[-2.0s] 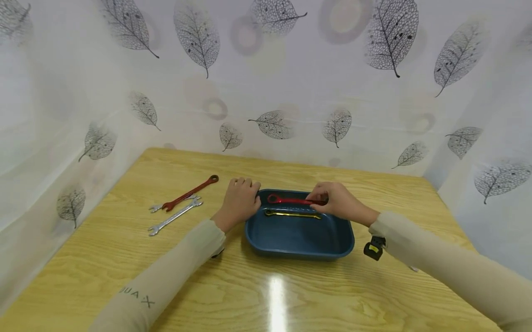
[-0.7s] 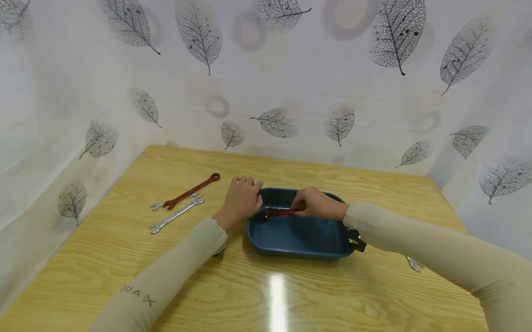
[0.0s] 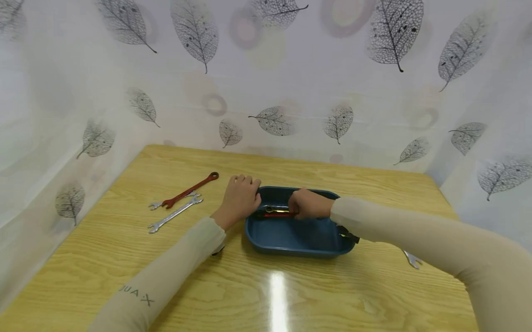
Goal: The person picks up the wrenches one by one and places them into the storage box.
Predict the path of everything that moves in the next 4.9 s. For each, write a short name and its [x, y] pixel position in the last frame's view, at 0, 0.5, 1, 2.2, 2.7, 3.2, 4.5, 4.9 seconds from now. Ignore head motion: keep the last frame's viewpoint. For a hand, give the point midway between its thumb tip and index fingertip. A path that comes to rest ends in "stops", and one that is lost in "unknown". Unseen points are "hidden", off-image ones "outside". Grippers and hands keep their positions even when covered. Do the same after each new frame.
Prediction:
right hand: [291, 216] [292, 219] [292, 221] [294, 220] [294, 217] [302, 201] [383, 199] [393, 208]

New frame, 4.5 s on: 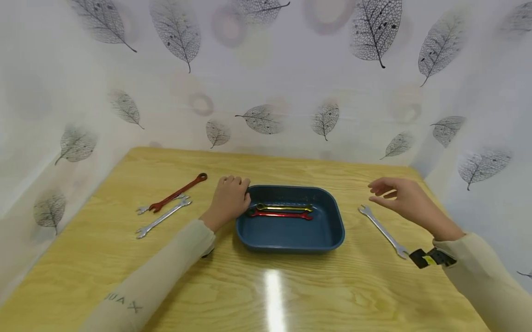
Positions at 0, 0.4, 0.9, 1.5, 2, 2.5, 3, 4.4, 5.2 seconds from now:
right hand: [369, 194] [379, 202] [380, 211] [379, 219] [378, 226] [376, 227] [381, 231] stops

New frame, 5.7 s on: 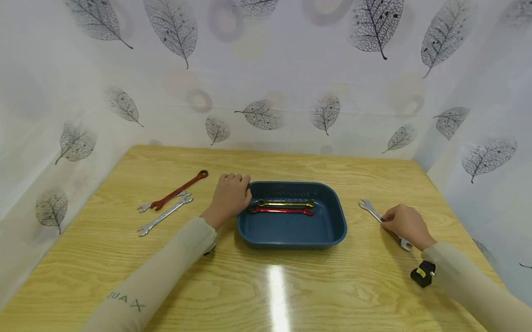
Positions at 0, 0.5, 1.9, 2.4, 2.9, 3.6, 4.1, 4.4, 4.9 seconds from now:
silver open-end wrench: [384, 224] [384, 224] [385, 221] [386, 222] [388, 223] [387, 216] [389, 199] [387, 189] [369, 177]
right hand: [382, 226] [381, 225] [381, 222] [382, 224] [384, 223] [385, 217] [390, 202] [389, 193] [371, 181]

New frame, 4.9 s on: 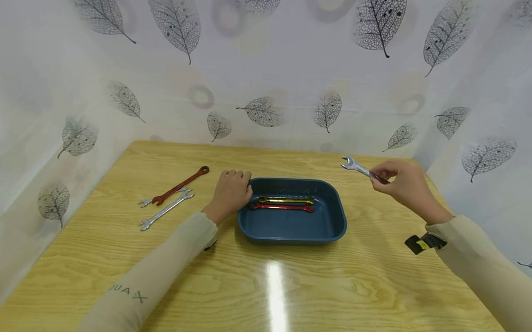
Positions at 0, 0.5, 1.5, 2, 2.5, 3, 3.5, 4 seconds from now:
silver open-end wrench: [370, 174] [341, 168] [307, 183] [296, 195] [290, 202] [283, 199] [279, 204] [280, 207]
right hand: [372, 179] [343, 173] [309, 186] [298, 198] [292, 205] [282, 202] [275, 205] [274, 209]

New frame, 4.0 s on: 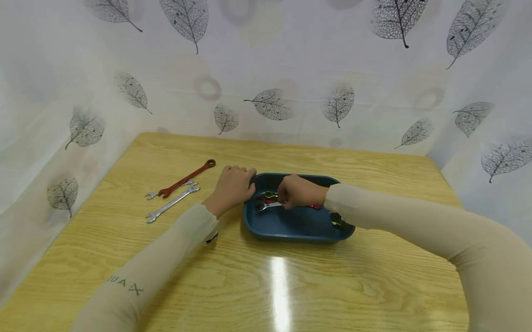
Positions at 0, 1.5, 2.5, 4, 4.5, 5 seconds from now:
right hand: [281, 206] [290, 213] [289, 210] [306, 180] [329, 171] [336, 181]

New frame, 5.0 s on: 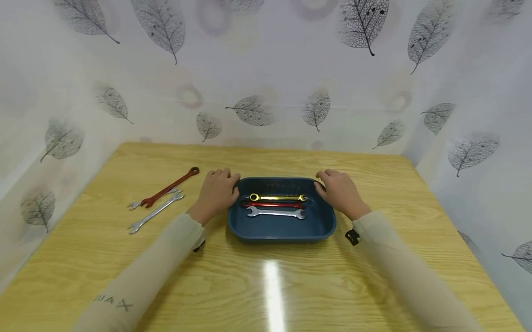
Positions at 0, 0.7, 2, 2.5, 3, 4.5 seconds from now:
left hand: [237, 183] [236, 184] [237, 184] [236, 184] [235, 184] [189, 177]

